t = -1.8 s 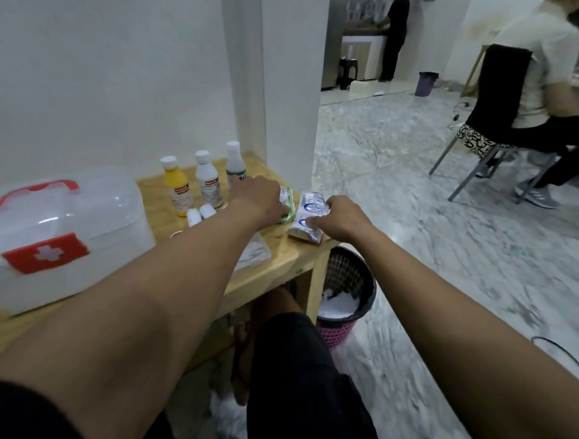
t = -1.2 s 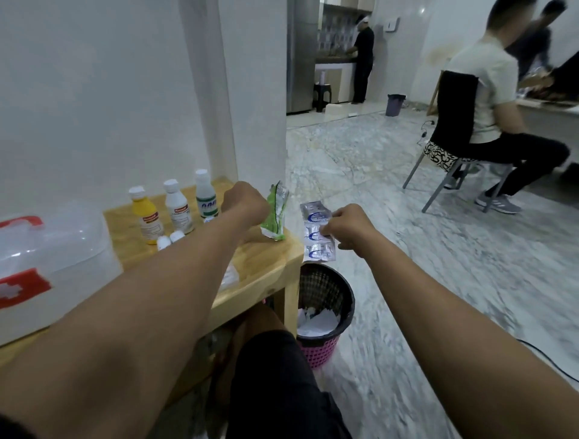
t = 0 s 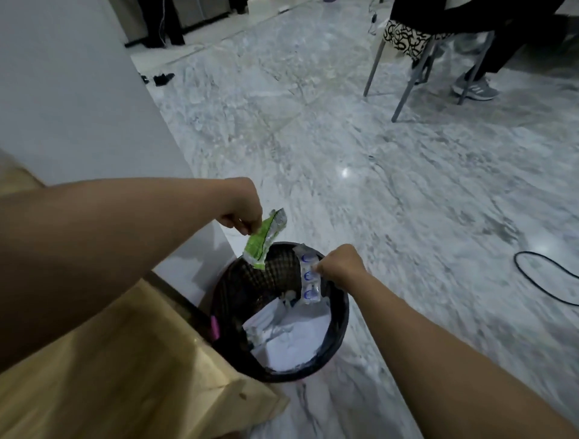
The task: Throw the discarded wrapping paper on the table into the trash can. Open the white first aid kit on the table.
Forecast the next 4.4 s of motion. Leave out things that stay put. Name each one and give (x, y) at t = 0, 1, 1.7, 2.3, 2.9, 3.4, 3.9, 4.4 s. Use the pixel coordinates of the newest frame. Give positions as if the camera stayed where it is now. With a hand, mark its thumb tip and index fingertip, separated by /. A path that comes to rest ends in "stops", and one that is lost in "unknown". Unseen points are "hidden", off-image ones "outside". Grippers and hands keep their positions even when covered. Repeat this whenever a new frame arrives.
green wrapper: (263, 238) (271, 367) hidden hidden hidden hidden hidden hidden
silver and blue wrapper: (308, 274) (323, 371) hidden hidden hidden hidden hidden hidden
left hand: (254, 230)/(251, 229) (212, 171)/(202, 143) unknown
right hand: (323, 273)/(334, 261) (289, 186)/(302, 163) unknown

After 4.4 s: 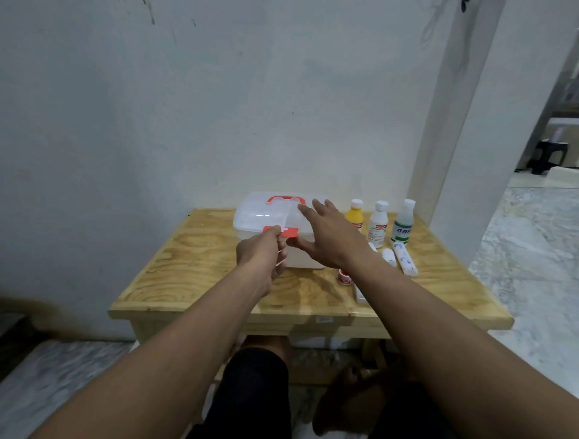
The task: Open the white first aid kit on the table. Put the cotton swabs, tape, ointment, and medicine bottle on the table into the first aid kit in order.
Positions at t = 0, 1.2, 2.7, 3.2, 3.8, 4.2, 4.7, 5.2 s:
white first aid kit with red latch: (280, 231) (284, 234) (270, 256) (271, 251) stops
clear bag of cotton swabs: (362, 295) (362, 295) (362, 295) (362, 295) (362, 295) (362, 295) (362, 295) (377, 291)
left hand: (276, 228)/(283, 239) (236, 209)/(243, 186) (234, 214)/(229, 197) (237, 207)/(237, 202) (237, 209)/(233, 209) (255, 197)/(252, 192) (301, 249)/(290, 228) (302, 248)/(292, 226)
right hand: (293, 235)/(303, 204) (298, 187)/(302, 187) (318, 215)/(322, 196) (317, 215)/(320, 205) (317, 226)/(317, 212) (314, 212)/(322, 201) (370, 280)/(371, 263) (385, 310)/(375, 275)

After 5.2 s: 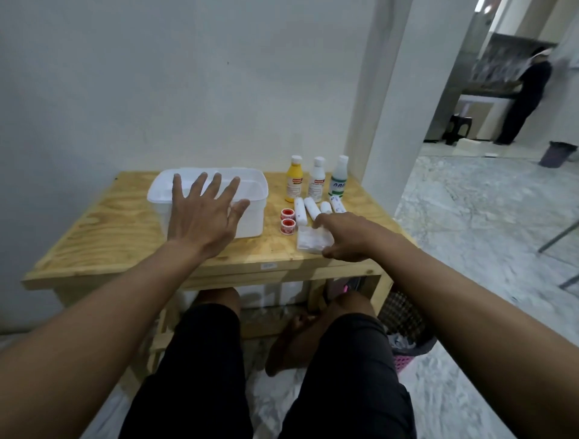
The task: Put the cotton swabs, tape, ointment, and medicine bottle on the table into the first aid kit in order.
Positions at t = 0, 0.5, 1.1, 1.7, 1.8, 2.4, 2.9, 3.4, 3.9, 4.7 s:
clear bag of cotton swabs: (317, 239) (285, 174) (246, 193) hidden hidden hidden hidden hidden hidden hidden
left hand: (244, 198)/(233, 179) (205, 166)/(198, 149) (188, 175)/(187, 164) (180, 186)/(183, 163) (180, 187)/(183, 163) (181, 187)/(185, 165) (180, 186)/(183, 163) (203, 166)/(205, 160) (291, 225)/(289, 211) (304, 237)/(291, 223)
right hand: (322, 251)/(313, 223) (264, 174)/(273, 154) (223, 185)/(247, 176) (223, 206)/(237, 198) (231, 203)/(239, 200) (220, 209)/(231, 201) (224, 200)/(231, 202) (252, 159)/(249, 161) (302, 182)/(297, 177) (290, 210)/(279, 209)

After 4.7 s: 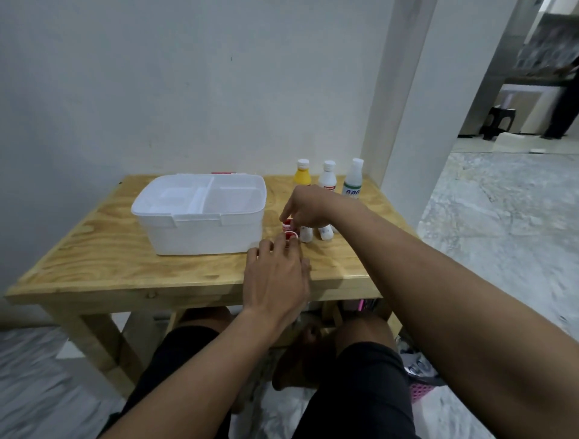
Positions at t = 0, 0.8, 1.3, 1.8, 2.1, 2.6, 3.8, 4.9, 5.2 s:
red and white tape roll: (290, 237) (300, 248) (284, 217) (177, 184) (145, 192) (151, 199) (150, 209) stops
red and white tape roll: (289, 224) (300, 204) (297, 181) (231, 170) (188, 180) (173, 187) (168, 201) stops
left hand: (304, 256)/(292, 238) (306, 246)/(298, 242) (292, 218)/(281, 204) (182, 182)/(176, 179) (150, 189)/(145, 184) (152, 198)/(152, 189) (163, 231)/(154, 195) (297, 190)/(299, 163) (339, 208)/(335, 202)
right hand: (293, 221)/(282, 219) (299, 210)/(297, 198) (301, 190)/(298, 180) (237, 179)/(235, 169) (191, 189)/(192, 182) (175, 196)/(177, 181) (168, 203)/(169, 192) (329, 188)/(320, 182) (354, 205)/(353, 203)

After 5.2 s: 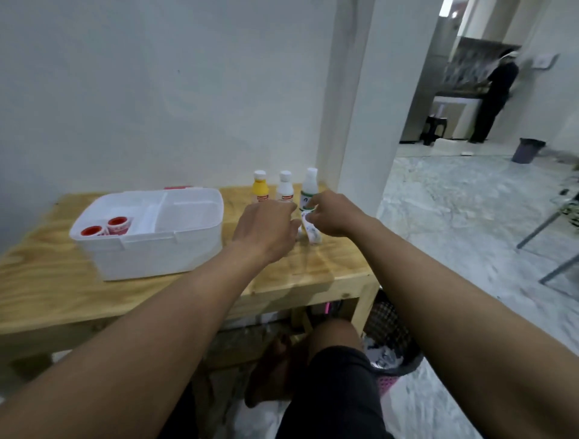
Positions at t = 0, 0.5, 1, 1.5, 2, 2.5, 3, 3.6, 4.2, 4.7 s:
white wrapped roll with blue print: (311, 228) (315, 225) (339, 231) (293, 181) (174, 178) (145, 212) (145, 218) (146, 216) stops
short white wrapped roll: (300, 228) (310, 223) (318, 218) (269, 158) (123, 177) (111, 208) (121, 207) stops
left hand: (296, 216)/(293, 211) (299, 225)/(298, 227) (314, 214)/(311, 209) (271, 156)/(258, 145) (127, 173)/(121, 171) (123, 199)/(111, 194) (128, 201)/(110, 197) (186, 163)/(187, 165) (278, 232)/(282, 229) (271, 238)/(268, 220)
right hand: (311, 213)/(311, 210) (317, 227)/(319, 214) (334, 228)/(340, 217) (298, 191)/(304, 185) (179, 186)/(187, 183) (141, 205)/(157, 202) (148, 202)/(161, 205) (240, 183)/(236, 179) (293, 219)/(295, 218) (287, 232)/(293, 231)

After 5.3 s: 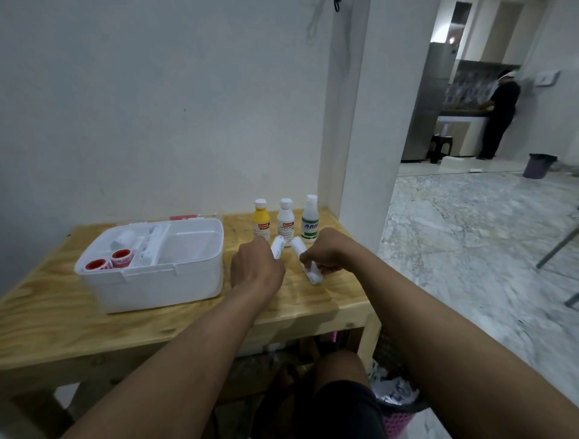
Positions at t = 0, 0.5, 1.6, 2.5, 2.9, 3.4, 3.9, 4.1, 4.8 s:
long white wrapped roll: (277, 248) (238, 184) (173, 233) (185, 249) stops
long white wrapped roll: (306, 260) (275, 209) (203, 237) (207, 249) stops
left hand: (275, 259)/(262, 245) (238, 199)/(238, 198) (173, 219)/(178, 208) (184, 256)/(188, 243) (183, 255)/(187, 245) (183, 250)/(186, 245) (180, 243)/(185, 241) (178, 250)/(184, 241) (184, 253)/(184, 247)
right hand: (303, 264)/(310, 258) (278, 219)/(273, 216) (196, 233)/(191, 225) (203, 246)/(198, 244) (199, 248)/(197, 247) (197, 244)/(196, 248) (198, 239)/(194, 244) (197, 239)/(194, 243) (198, 245)/(197, 247)

